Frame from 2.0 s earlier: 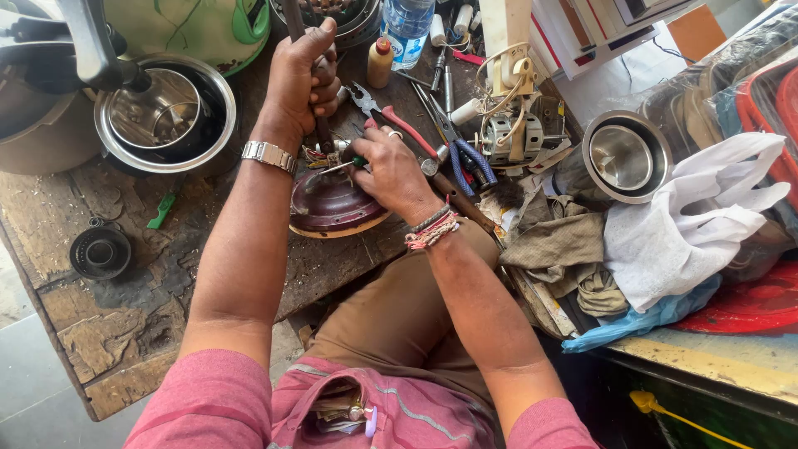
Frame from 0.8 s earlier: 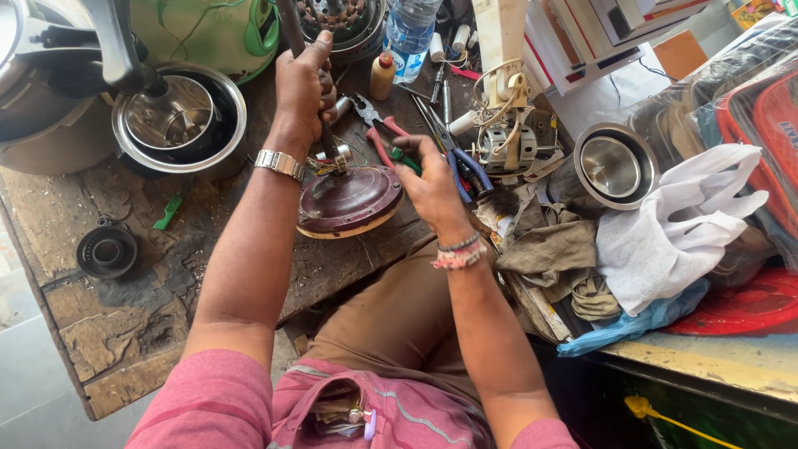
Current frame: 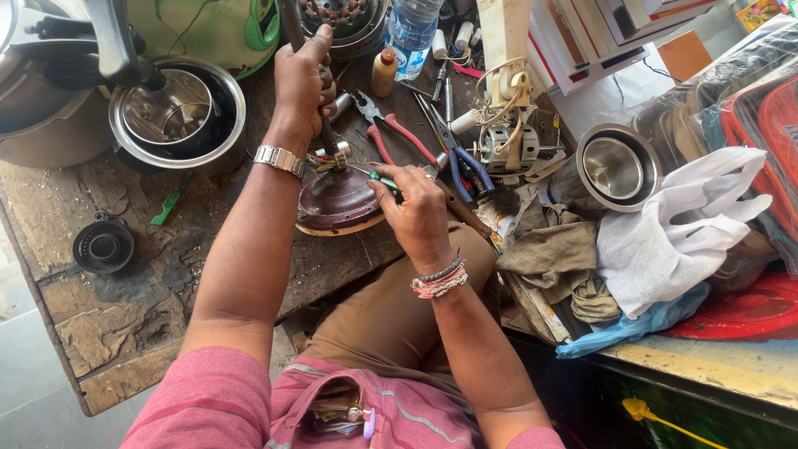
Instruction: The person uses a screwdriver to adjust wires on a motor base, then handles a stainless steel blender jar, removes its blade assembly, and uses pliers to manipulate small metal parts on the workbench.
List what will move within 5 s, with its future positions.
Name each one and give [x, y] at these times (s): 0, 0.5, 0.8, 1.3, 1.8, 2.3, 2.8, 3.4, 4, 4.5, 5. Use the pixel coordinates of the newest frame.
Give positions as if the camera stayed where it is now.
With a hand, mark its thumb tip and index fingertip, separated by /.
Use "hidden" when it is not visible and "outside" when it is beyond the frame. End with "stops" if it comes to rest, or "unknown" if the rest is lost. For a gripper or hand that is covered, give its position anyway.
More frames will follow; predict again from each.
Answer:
right hand: [371, 183]/[378, 169] [372, 182]/[369, 166] [357, 184]/[372, 157] [368, 180]/[382, 169] [365, 179]/[388, 188] [368, 181]/[388, 161] [366, 183]/[386, 184] [368, 182]/[393, 177] [359, 181]/[380, 185] [364, 177]/[387, 184] [362, 188]/[387, 197]

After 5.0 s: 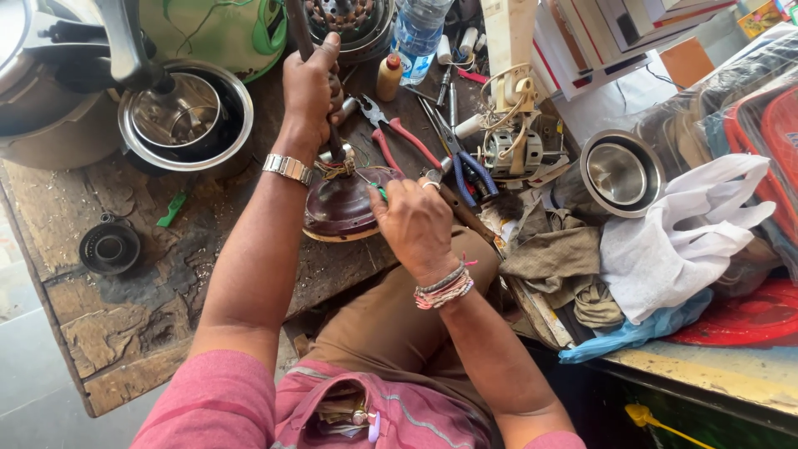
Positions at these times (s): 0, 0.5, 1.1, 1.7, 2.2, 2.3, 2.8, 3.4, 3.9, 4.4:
maroon ceiling fan motor with downrod: [342, 200] [350, 199] [344, 201] [353, 203] [359, 209] [357, 210] stops
green-handled screwdriver: [379, 190] [419, 172] [374, 170] hidden hidden hidden [441, 182] [387, 192] [388, 191] [386, 185]
left hand: [332, 32]/[328, 66] [342, 39]/[335, 70] [341, 44]/[336, 75] [346, 46]/[339, 76] [374, 74]/[361, 100] [374, 76]/[363, 101] [376, 91]/[365, 106] [373, 83]/[362, 100] stops
right hand: [369, 190]/[393, 200] [394, 176]/[405, 158] [367, 180]/[365, 166] [447, 303]/[425, 273] [445, 359]/[434, 314] [444, 367]/[435, 321] [421, 192]/[433, 177] [384, 199]/[388, 184] [376, 197]/[391, 179] [382, 189]/[387, 177]

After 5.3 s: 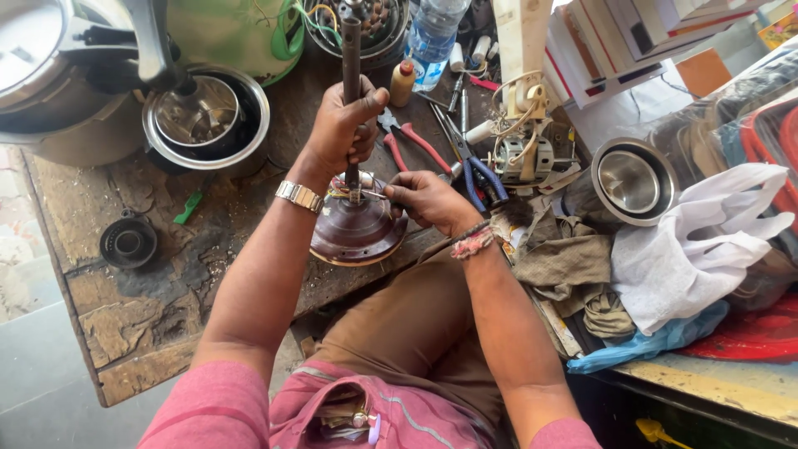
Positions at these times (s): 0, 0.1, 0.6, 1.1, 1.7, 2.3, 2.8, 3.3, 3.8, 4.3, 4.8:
maroon ceiling fan motor with downrod: [357, 215] [359, 216] [362, 195] [360, 194] [366, 193] [370, 195] [383, 204] [375, 189] [383, 177] stops
green-handled screwdriver: [385, 197] [395, 194] [437, 178] [404, 203] [416, 219] [426, 221] [433, 193] [420, 184] [412, 195] [406, 192] [403, 190]
left hand: [381, 91]/[367, 104] [383, 89]/[368, 106] [352, 35]/[342, 69] [347, 35]/[335, 67] [349, 95]/[357, 113] [350, 123]/[347, 142] [381, 138]/[369, 162] [381, 132]/[366, 139] [384, 171]/[369, 145] stops
right hand: [389, 188]/[387, 197] [393, 199]/[391, 199] [419, 181]/[419, 160] [377, 248]/[386, 203] [415, 221]/[402, 190] [420, 222]/[413, 184] [428, 205]/[435, 186] [418, 188]/[420, 177] [410, 198]/[409, 189] [410, 194]/[405, 190] [412, 189]/[402, 195]

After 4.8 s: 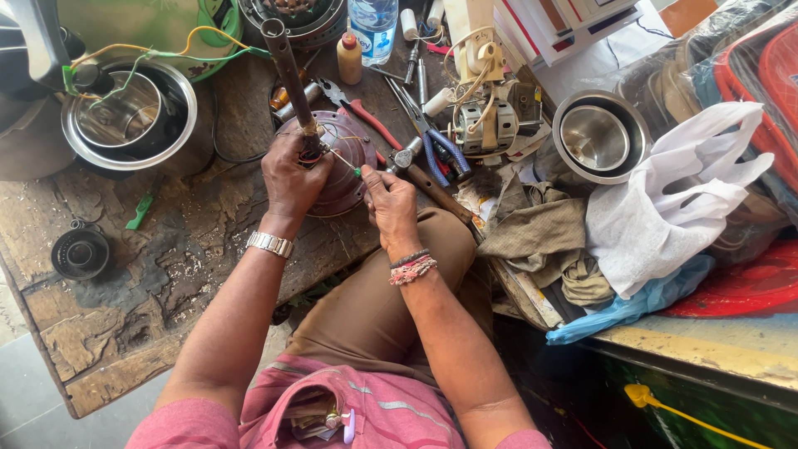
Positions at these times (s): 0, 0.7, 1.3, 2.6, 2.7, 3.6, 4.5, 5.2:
maroon ceiling fan motor with downrod: [338, 162] [339, 161] [336, 162] [332, 164] [333, 165] [322, 170] stops
green-handled screwdriver: [357, 172] [356, 169] [357, 174] [430, 136] [414, 146] [362, 172] [366, 165] [345, 174]
left hand: [331, 151]/[315, 130] [333, 151]/[317, 128] [334, 152]/[317, 131] [330, 167]/[325, 132] stops
right hand: [365, 169]/[358, 177] [357, 176]/[357, 159] [352, 181]/[364, 160] [418, 133]/[412, 132] [401, 144]/[400, 145] [346, 177]/[337, 167] [340, 161]/[344, 151] [340, 167]/[334, 153]

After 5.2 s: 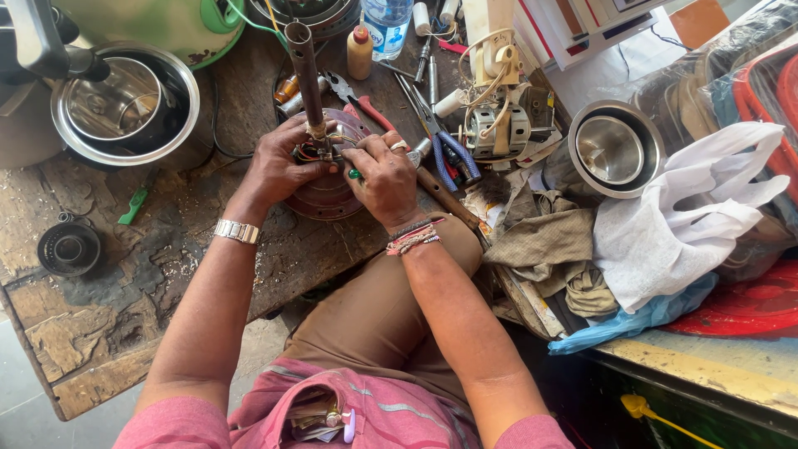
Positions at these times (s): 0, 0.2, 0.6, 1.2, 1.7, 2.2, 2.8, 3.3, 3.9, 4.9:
green-handled screwdriver: [354, 173] [353, 174] [352, 175] [351, 173] [393, 154] [378, 184] [366, 185] stops
left hand: [337, 172]/[335, 126] [338, 171]/[336, 125] [337, 170]/[336, 124] [338, 172]/[337, 128] [338, 168]/[334, 132] [341, 158]/[322, 135] stops
right hand: [349, 166]/[344, 152] [348, 164]/[344, 151] [347, 166]/[343, 151] [346, 169]/[340, 154] [374, 147]/[378, 134] [379, 184]/[391, 185] [361, 189]/[369, 173] [360, 188]/[366, 171] [360, 185]/[369, 170] [364, 188]/[376, 178]

